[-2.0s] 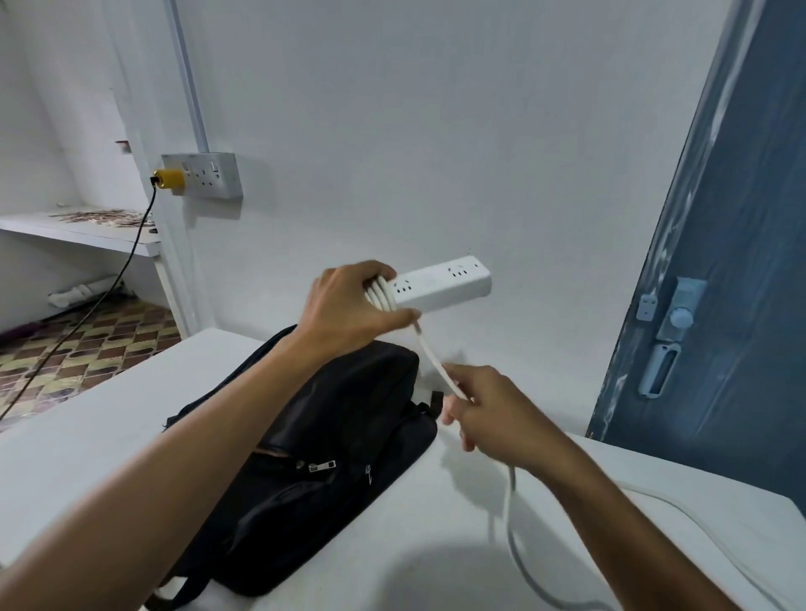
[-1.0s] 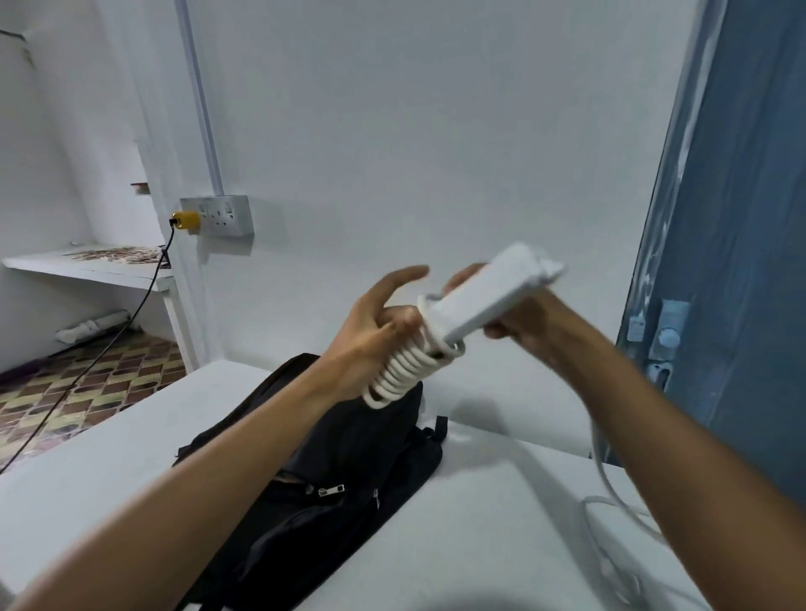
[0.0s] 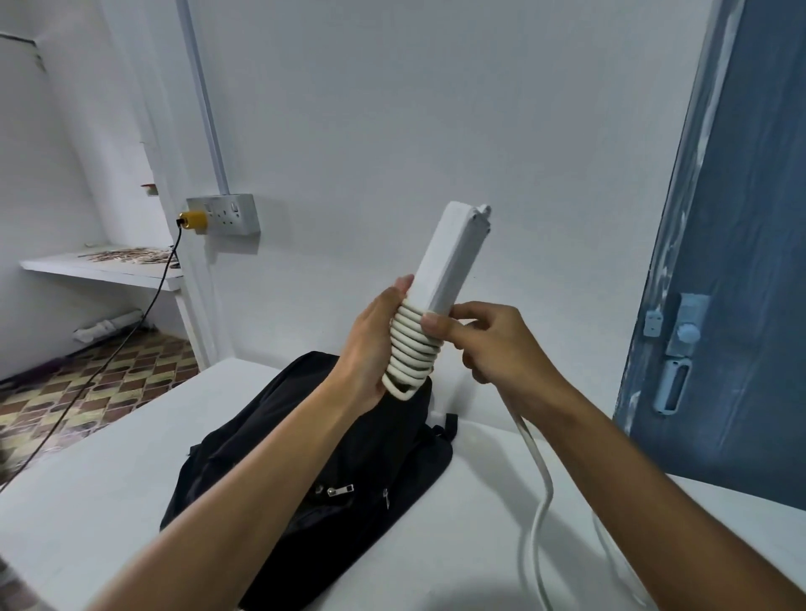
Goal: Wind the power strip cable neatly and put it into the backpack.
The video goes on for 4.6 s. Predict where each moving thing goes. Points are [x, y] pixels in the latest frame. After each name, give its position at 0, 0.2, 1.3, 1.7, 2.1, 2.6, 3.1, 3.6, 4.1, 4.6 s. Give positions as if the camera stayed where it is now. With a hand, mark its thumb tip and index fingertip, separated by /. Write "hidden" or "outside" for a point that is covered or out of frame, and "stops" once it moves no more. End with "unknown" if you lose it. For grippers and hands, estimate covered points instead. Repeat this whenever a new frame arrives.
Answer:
white power strip with cable: [433, 295] [445, 314] [485, 354] [481, 362] [445, 364] [407, 383] [388, 386] [404, 378] [411, 387] [425, 405]
left hand: [407, 281]/[435, 297] [409, 277]/[439, 290] [432, 347]/[410, 302] [446, 344]/[425, 303] [401, 343]/[395, 306] [382, 357]/[385, 301] [350, 306]/[388, 295] [385, 317]/[423, 314] [408, 341]/[382, 311] [405, 362]/[385, 338]
right hand: [423, 313]/[428, 316] [443, 339]/[443, 330] [482, 360]/[449, 341] [466, 370]/[451, 344] [449, 420]/[459, 347] [435, 374]/[421, 359] [385, 447]/[390, 388] [387, 425]/[415, 357] [386, 423]/[437, 337] [398, 431]/[435, 324]

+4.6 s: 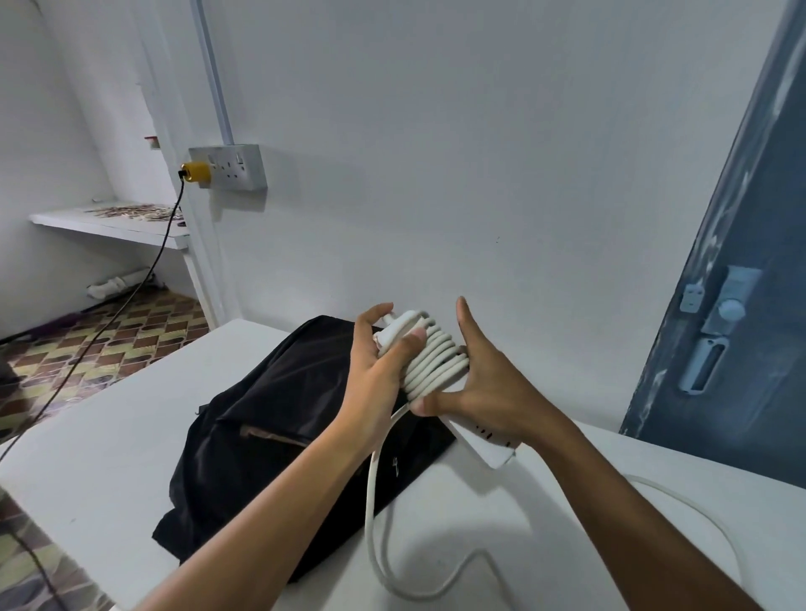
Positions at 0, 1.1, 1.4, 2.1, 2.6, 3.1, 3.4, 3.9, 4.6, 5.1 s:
white power strip with cable: [443, 378] [460, 380] [420, 320] [418, 317] [413, 323] [404, 331] [420, 372] [414, 337] [419, 348] [389, 335]
left hand: [424, 332]/[402, 304] [459, 419]/[473, 344] [430, 346]/[418, 302] [427, 346]/[424, 281] [420, 353]/[411, 284] [413, 350]/[404, 304] [416, 383]/[425, 343] [393, 323]/[408, 308] [413, 335]/[417, 351] [405, 353]/[386, 322]
right hand: [414, 404]/[457, 291] [448, 398]/[463, 271] [422, 378]/[436, 373] [432, 377]/[414, 381] [424, 385]/[427, 402] [419, 416]/[416, 424] [481, 310]/[484, 308] [439, 351]/[447, 361] [416, 344]/[436, 370] [416, 407]/[412, 413]

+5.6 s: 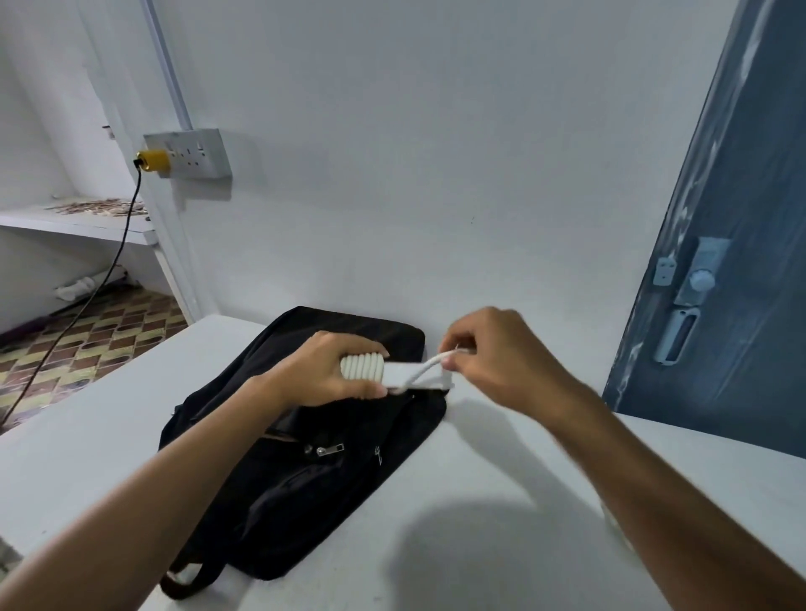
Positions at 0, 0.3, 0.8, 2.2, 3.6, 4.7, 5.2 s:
white power strip with cable: [382, 373] [394, 379] [383, 341] [381, 365] [396, 379] [381, 369] [363, 347]
left hand: [389, 391]/[387, 357] [396, 391]/[405, 337] [368, 333]/[384, 320] [401, 367]/[396, 337] [404, 387]/[399, 327] [391, 322]/[399, 352] [379, 317]/[368, 326]
right hand: [442, 355]/[438, 357] [423, 329]/[426, 329] [401, 349]/[393, 353] [380, 334]/[388, 359] [425, 319]/[423, 315] [389, 350]/[387, 367] [397, 395]/[393, 392]

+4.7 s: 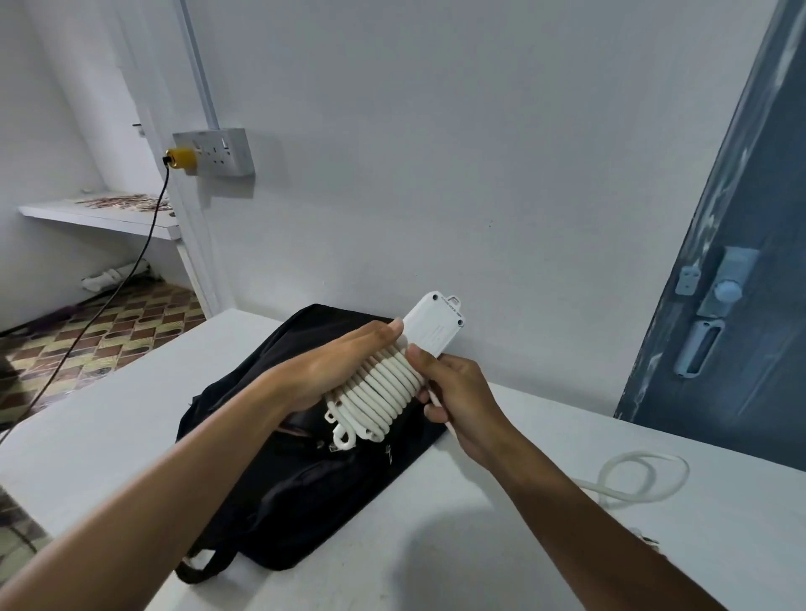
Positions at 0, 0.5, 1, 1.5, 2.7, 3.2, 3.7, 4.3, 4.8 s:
white power strip with cable: [395, 368] [378, 346] [393, 403] [432, 368] [375, 359] [358, 319] [385, 366] [394, 318] [389, 335]
left hand: [407, 322]/[413, 352] [395, 316]/[384, 325] [422, 413]/[422, 375] [421, 315]/[436, 324] [396, 333]/[403, 324] [386, 306]/[378, 286] [416, 380]/[425, 318] [398, 303]/[396, 231] [396, 307]/[404, 281]
right hand: [404, 349]/[401, 366] [411, 394]/[406, 392] [462, 332]/[460, 328] [439, 333]/[437, 333] [419, 419]/[420, 409] [460, 431]/[441, 393] [478, 269]/[472, 263] [453, 315]/[423, 312] [452, 380]/[425, 371]

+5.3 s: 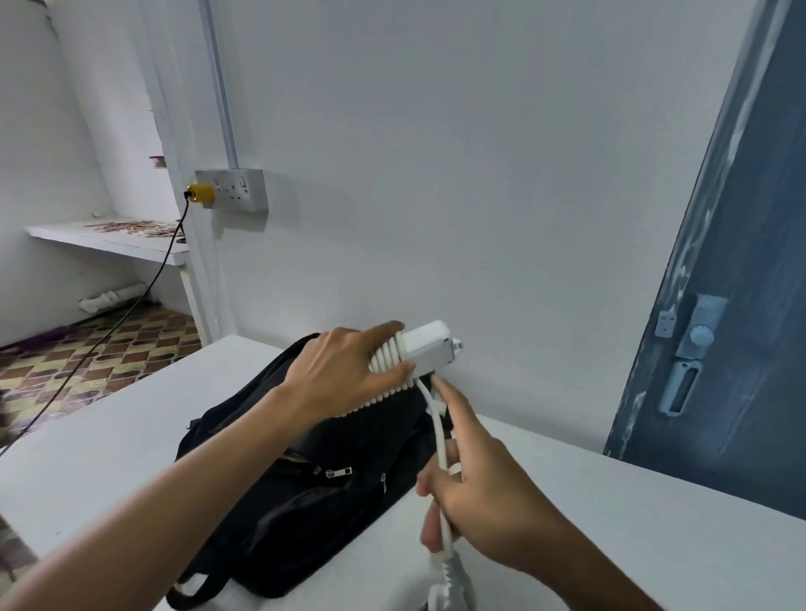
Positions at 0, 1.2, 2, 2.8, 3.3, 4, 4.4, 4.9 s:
white power strip with cable: [382, 369] [370, 427] [313, 424] [274, 430] [289, 455] [218, 468] [225, 414] [268, 405]
black backpack: [312, 464] [312, 464] [312, 464] [295, 456] [302, 454] [292, 447] [285, 446] [273, 447]
left hand: [413, 360]/[404, 319] [381, 376]/[405, 400] [311, 376]/[331, 404] [200, 542]/[232, 523] [222, 525]/[236, 515] [258, 317]/[262, 325] [253, 310]/[255, 321] [244, 318]/[234, 331]
right hand: [420, 464]/[404, 388] [412, 445]/[382, 407] [305, 425]/[307, 406] [234, 443]/[296, 426] [291, 467]/[281, 452] [190, 497]/[233, 467] [206, 403]/[241, 405] [287, 382]/[312, 380]

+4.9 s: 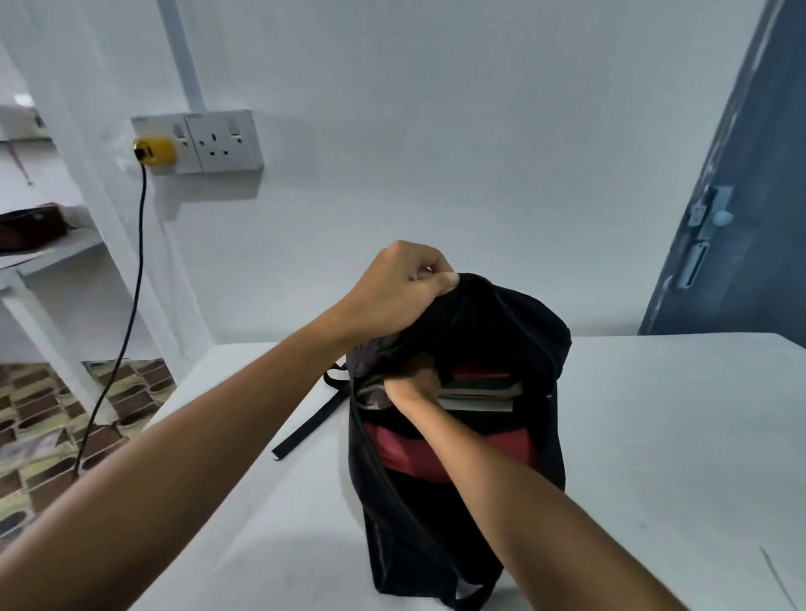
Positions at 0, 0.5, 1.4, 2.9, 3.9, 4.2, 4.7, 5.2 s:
black backpack: [456, 422] [442, 424] [441, 431] [434, 429] [448, 420] stops
left hand: [451, 275]/[448, 293] [441, 400]/[438, 419] [543, 409]/[536, 405] [546, 421]/[557, 396] [525, 435]/[534, 443] [502, 536]/[483, 521] [446, 513]/[433, 525] [333, 490]/[331, 499]
right hand: [394, 359]/[409, 351] [421, 548]/[381, 535] [559, 402]/[579, 407] [577, 426]/[561, 400] [496, 531]/[506, 555] [487, 495]/[498, 530] [503, 541]/[502, 524] [402, 527]/[407, 513]

